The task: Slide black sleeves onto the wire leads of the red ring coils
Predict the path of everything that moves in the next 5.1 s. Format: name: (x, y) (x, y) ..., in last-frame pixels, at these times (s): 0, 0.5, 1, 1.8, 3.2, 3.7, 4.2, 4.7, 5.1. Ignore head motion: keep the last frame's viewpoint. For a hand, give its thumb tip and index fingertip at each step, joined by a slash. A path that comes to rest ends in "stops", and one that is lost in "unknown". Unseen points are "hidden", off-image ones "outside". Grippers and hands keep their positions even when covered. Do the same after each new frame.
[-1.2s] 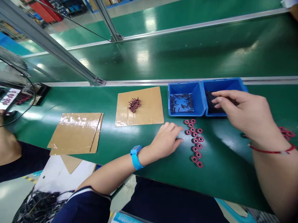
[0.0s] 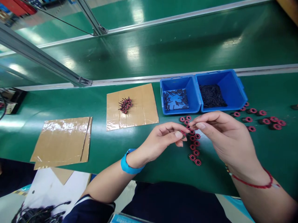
thin black sleeves: (192, 126) (191, 128) (189, 127) (187, 129) (186, 127) (186, 127) (187, 127) (188, 125) (186, 129)
left hand: (184, 134)/(188, 133) (185, 134)/(188, 133) (187, 138)/(188, 132) (185, 136)/(188, 132) (185, 134)/(187, 129) (183, 130)/(186, 127) (184, 132)/(184, 124) (185, 135)/(183, 125) (185, 134)/(179, 128)
right hand: (196, 124)/(196, 122) (196, 126)/(195, 125) (191, 126)/(191, 129) (189, 129)/(188, 131) (191, 128)/(189, 128) (188, 130)/(180, 126) (188, 127)/(184, 125) (193, 125)/(190, 127) (187, 129)/(187, 132)

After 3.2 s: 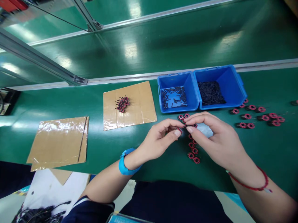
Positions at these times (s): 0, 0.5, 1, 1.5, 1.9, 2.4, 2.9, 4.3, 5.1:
red ring coil with wire leads: (179, 130) (179, 129) (180, 131) (180, 132) (179, 129) (180, 128) (179, 132) (158, 111) (175, 127)
left hand: (183, 132)/(185, 128) (181, 129)/(184, 125) (182, 131)/(182, 122) (183, 133)/(181, 123) (183, 132)/(177, 127) (178, 127)/(182, 125) (177, 126)/(182, 130) (154, 109)/(157, 111) (173, 123)/(177, 125)
right hand: (189, 127)/(187, 127) (186, 129)/(178, 125) (186, 125)/(182, 124) (191, 124)/(188, 126) (185, 127)/(185, 131) (187, 127)/(185, 128) (184, 130)/(179, 130) (176, 98)/(176, 100) (189, 115)/(187, 113)

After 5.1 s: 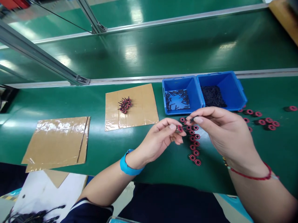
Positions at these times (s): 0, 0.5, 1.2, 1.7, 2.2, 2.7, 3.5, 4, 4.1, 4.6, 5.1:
red ring coil with wire leads: (179, 129) (178, 128) (176, 124) (176, 124) (177, 129) (179, 130) (168, 117) (175, 124) (175, 126) (143, 117) (137, 119)
short black sleeves: (190, 120) (189, 121) (192, 123) (188, 124) (191, 123) (189, 126) hidden hidden hidden hidden hidden
left hand: (178, 124)/(181, 126) (176, 124)/(181, 126) (174, 121)/(177, 122) (174, 122)/(177, 122) (177, 122)/(178, 129) (179, 123)/(179, 131) (170, 119)/(173, 112) (180, 129)/(175, 119) (181, 131)/(175, 120) (144, 119)/(145, 115) (136, 118)/(132, 105)
right hand: (193, 118)/(191, 115) (192, 120)/(189, 117) (196, 123)/(193, 119) (192, 125)/(188, 120) (197, 122)/(195, 120) (193, 126)/(191, 123) (210, 95)/(208, 91) (182, 120)/(181, 122) (181, 122)/(180, 127) (209, 96)/(208, 92) (204, 96)/(203, 97)

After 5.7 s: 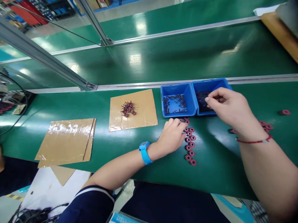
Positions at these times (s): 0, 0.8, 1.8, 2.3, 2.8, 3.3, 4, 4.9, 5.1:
red ring coil with wire leads: (186, 130) (178, 127) (178, 132) (178, 132) (179, 132) (179, 131) stops
left hand: (185, 133)/(186, 128) (181, 130)/(180, 126) (184, 137)/(184, 130) (184, 137)/(184, 130) (184, 137)/(184, 130) (184, 135)/(183, 129) (180, 128)/(181, 125) (183, 132)/(180, 127) (184, 132)/(179, 126)
right hand: (206, 99)/(207, 102) (183, 130)/(183, 137) (194, 125)/(196, 127) (192, 126)/(194, 127) (188, 127)/(189, 132) (186, 129)/(186, 129) (185, 129)/(179, 126) (189, 125)/(188, 129) (185, 129)/(185, 129)

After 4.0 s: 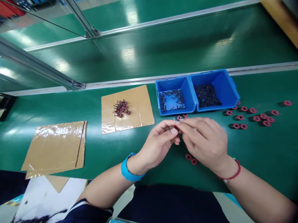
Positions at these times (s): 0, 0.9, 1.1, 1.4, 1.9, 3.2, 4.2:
red ring coil with wire leads: (177, 128) (178, 130) (178, 129) (176, 127) (179, 129) (178, 131) (172, 124)
left hand: (178, 129)/(180, 125) (182, 133)/(179, 127) (183, 133)/(177, 126) (179, 129)/(175, 125) (178, 127)/(183, 127) (177, 126)/(179, 132) (171, 120)/(173, 125)
right hand: (184, 129)/(177, 126) (188, 125)/(187, 129) (185, 129)/(185, 129) (188, 125)/(188, 129) (191, 123)/(191, 126) (182, 106)/(182, 110) (179, 94)/(180, 94)

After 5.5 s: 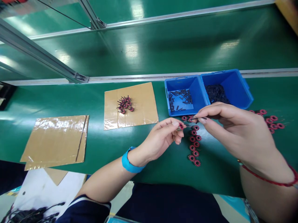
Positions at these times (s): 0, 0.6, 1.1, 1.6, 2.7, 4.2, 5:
red ring coil with wire leads: (181, 126) (181, 126) (180, 124) (182, 126) (178, 124) (138, 114) (138, 114)
red ring coil with wire leads: (184, 118) (184, 118) (184, 118) (184, 118) (184, 118) (184, 118) (189, 125)
left hand: (180, 121)/(184, 128) (181, 121)/(184, 128) (179, 121)/(183, 125) (181, 124)/(183, 124) (183, 126)/(178, 120) (159, 127)/(160, 116) (193, 129)/(189, 122)
right hand: (201, 119)/(197, 118) (197, 119)/(191, 119) (200, 113)/(198, 110) (202, 113)/(203, 109) (197, 120)/(195, 114) (199, 95)/(196, 97) (202, 116)/(199, 119)

